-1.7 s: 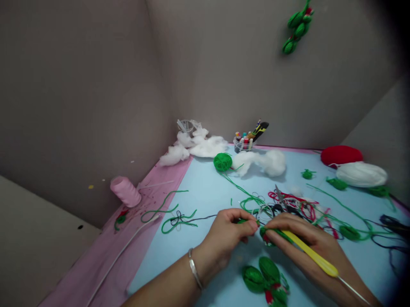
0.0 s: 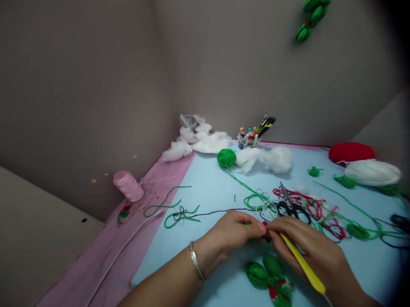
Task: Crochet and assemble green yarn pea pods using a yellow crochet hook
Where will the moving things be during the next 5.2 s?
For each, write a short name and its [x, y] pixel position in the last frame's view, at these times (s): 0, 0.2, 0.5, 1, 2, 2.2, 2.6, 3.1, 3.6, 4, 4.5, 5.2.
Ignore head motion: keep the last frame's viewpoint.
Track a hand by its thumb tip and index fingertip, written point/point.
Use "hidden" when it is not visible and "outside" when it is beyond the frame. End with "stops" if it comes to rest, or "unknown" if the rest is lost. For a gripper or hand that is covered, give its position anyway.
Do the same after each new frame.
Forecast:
yellow crochet hook: [304, 264] [301, 266] [296, 266] [288, 260] [325, 280] [294, 255] [287, 276] [297, 267] [320, 264] [331, 262] [343, 260] [334, 270]
green yarn pea pod bunch with loop: [259, 239] [260, 228] [257, 224] [254, 229] [247, 217] [252, 223] [255, 222] [258, 234] [269, 237] [274, 247] [275, 257] [258, 225]
left hand: [272, 233]/[267, 235] [272, 233]/[263, 230] [270, 228]/[260, 229] [263, 224]/[259, 227] [248, 210]/[247, 211] [257, 213]/[253, 216] [265, 221]/[259, 227] [256, 226]/[258, 231] [268, 225]/[271, 231] [280, 233]/[277, 241] [295, 253]/[287, 239] [256, 212]/[256, 219]
right hand: [275, 233]/[267, 234] [276, 234]/[266, 235] [278, 235]/[267, 234] [271, 235]/[263, 232] [282, 246]/[266, 241] [267, 228]/[263, 223] [270, 236]/[259, 230] [268, 230]/[262, 233] [276, 231]/[278, 236] [277, 234]/[286, 239] [278, 243]/[297, 244] [291, 240]/[278, 234]

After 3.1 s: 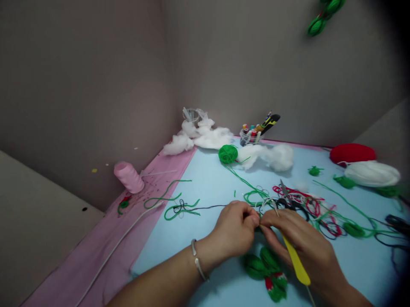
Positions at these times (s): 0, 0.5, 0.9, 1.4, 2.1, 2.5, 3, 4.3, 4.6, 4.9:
yellow crochet hook: [295, 259] [318, 257] [330, 255] [342, 254] [332, 263] [315, 255] [312, 257] [311, 260] [289, 268] [293, 264]
green yarn pea pod bunch with loop: [258, 228] [269, 230] [274, 240] [275, 249] [258, 219] [257, 221] [258, 219] [259, 221] [260, 218] [261, 217]
left hand: [256, 220]/[258, 225] [268, 219]/[271, 225] [281, 227]/[277, 235] [296, 246]/[287, 233] [257, 207]/[256, 214] [257, 209]/[256, 214] [255, 211]/[255, 214] [256, 213]/[257, 217] [252, 213]/[257, 218] [261, 209]/[258, 213]
right hand: [268, 224]/[262, 227] [276, 225]/[278, 230] [278, 228]/[286, 233] [278, 236]/[297, 238] [291, 234]/[278, 228] [274, 230]/[273, 230] [274, 232]/[271, 231] [274, 232]/[271, 233] [261, 238]/[256, 239] [269, 238]/[261, 234]

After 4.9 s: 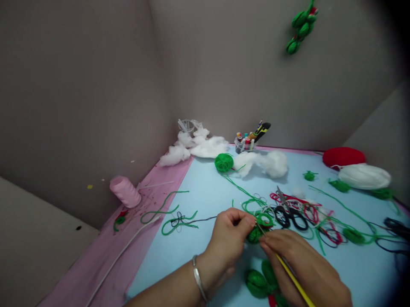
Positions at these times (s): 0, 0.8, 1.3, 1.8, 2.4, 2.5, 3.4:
yellow crochet hook: [293, 278] [286, 281] [295, 270] [289, 293] [293, 296] [294, 297] [293, 289]
green yarn pea pod bunch with loop: [258, 228] [257, 225] [259, 222] [257, 221] [260, 219] [260, 219] [261, 224]
left hand: [258, 219]/[255, 224] [250, 223]/[256, 229] [250, 218]/[252, 223] [249, 218]/[253, 226] [268, 223]/[255, 221] [266, 222]/[255, 221] [252, 222]/[256, 224]
right hand: [267, 251]/[259, 246] [264, 247]/[257, 248] [266, 241]/[260, 237] [263, 246]/[254, 246] [267, 249]/[256, 248] stops

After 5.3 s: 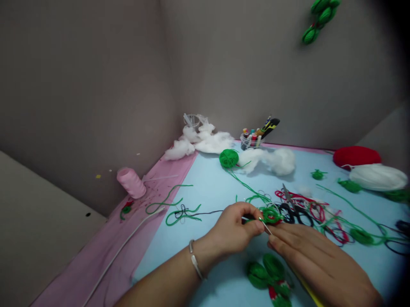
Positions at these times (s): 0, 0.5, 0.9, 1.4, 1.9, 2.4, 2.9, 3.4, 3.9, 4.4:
yellow crochet hook: [307, 287] [317, 277] [325, 268] [335, 257] [339, 255] [313, 273] [287, 260] [309, 234] stops
green yarn pea pod bunch with loop: [268, 217] [264, 221] [267, 226] [268, 228] [266, 225] [265, 229] [263, 240] [268, 252] [270, 256] [269, 251]
left hand: [269, 230]/[262, 223] [263, 227]/[261, 224] [262, 231]/[263, 229] [266, 233]/[265, 229] [262, 231]/[261, 225] [264, 232]/[260, 226] [262, 238]/[264, 235] [271, 240]/[273, 236] [270, 231]/[275, 239] [265, 235]/[274, 237]

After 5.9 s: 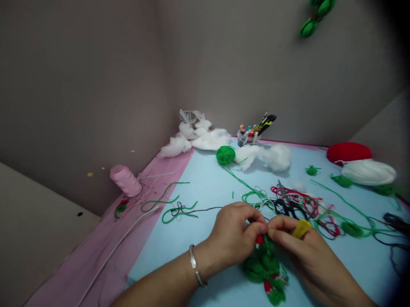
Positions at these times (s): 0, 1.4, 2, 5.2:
yellow crochet hook: [301, 229] [287, 231] [282, 233] [331, 236]
green yarn pea pod bunch with loop: [263, 246] [262, 234] [261, 235] [283, 253]
left hand: [264, 227]/[268, 233] [264, 213]/[263, 221] [262, 218]/[257, 226] [325, 259]/[305, 267]
right hand: [266, 229]/[270, 237] [272, 227]/[269, 231] [269, 230]/[267, 235] [302, 217]/[271, 230]

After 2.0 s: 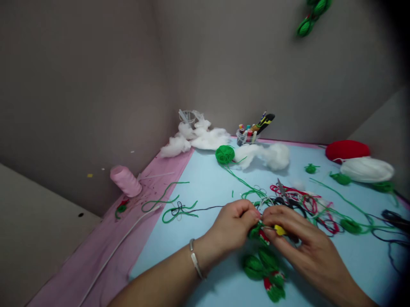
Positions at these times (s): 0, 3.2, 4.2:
yellow crochet hook: [280, 230] [326, 232] [282, 218]
green yarn pea pod bunch with loop: [259, 233] [280, 249] [266, 216]
left hand: [260, 216]/[255, 223] [320, 254]/[301, 263] [271, 206]/[255, 205]
right hand: [267, 228]/[265, 233] [298, 214]/[269, 227] [270, 228]/[256, 205]

